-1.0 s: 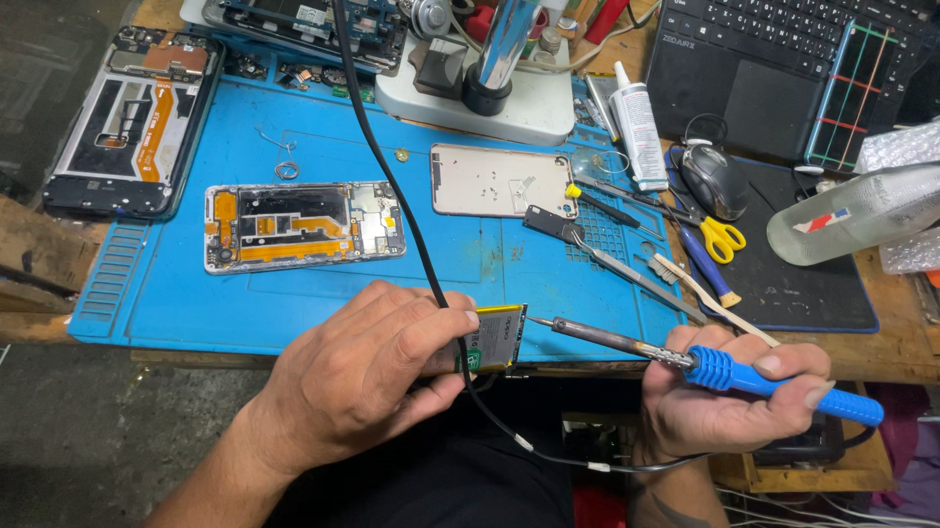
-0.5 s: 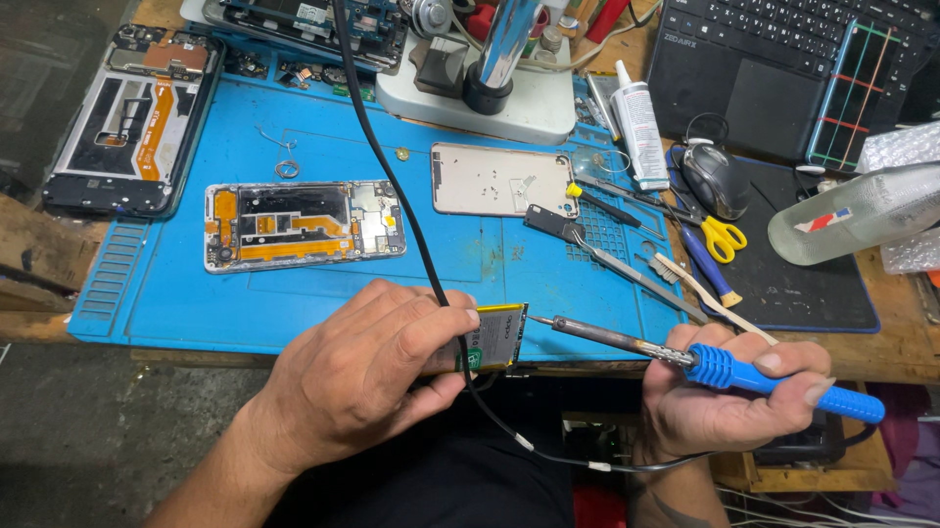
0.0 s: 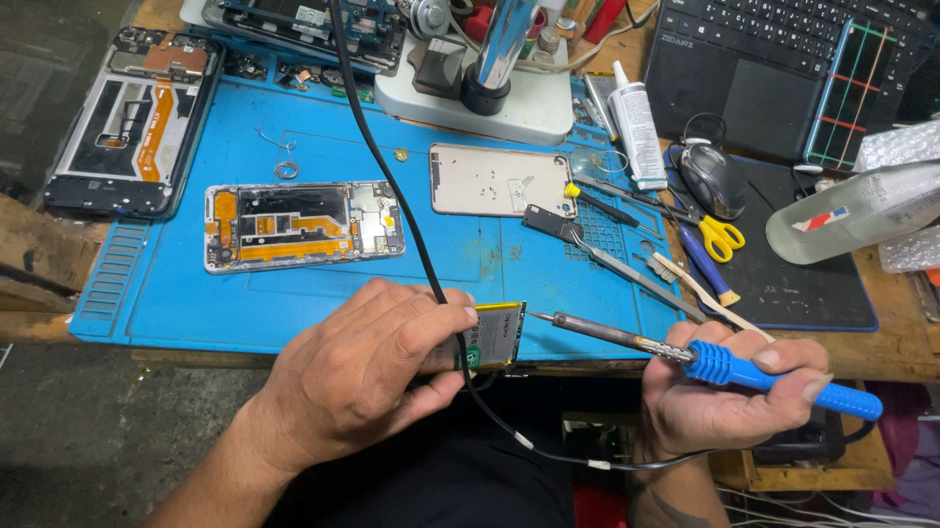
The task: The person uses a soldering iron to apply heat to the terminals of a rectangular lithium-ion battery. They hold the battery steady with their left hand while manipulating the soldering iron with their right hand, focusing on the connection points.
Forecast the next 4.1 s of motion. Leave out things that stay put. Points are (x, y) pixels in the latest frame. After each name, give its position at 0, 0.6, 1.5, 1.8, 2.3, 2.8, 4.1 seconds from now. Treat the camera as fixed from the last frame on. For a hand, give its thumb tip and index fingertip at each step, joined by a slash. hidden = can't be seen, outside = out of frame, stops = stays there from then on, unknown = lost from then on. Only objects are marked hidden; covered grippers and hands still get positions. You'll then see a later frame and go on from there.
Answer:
yellow-edged rectangular phone battery: (477, 337) (473, 335) (472, 333) (472, 335) (471, 333) (469, 334) (477, 295)
left hand: (458, 382)/(466, 315) (457, 381)/(464, 300) (457, 382)/(463, 302) (457, 381)/(463, 300) (457, 381)/(464, 300) (460, 383)/(460, 291) (390, 328)/(378, 315)
right hand: (832, 378)/(762, 356) (830, 380)/(757, 355) (827, 378)/(757, 356) (824, 375)/(755, 353) (824, 373)/(756, 352) (834, 393)/(776, 361) (839, 400)/(758, 368)

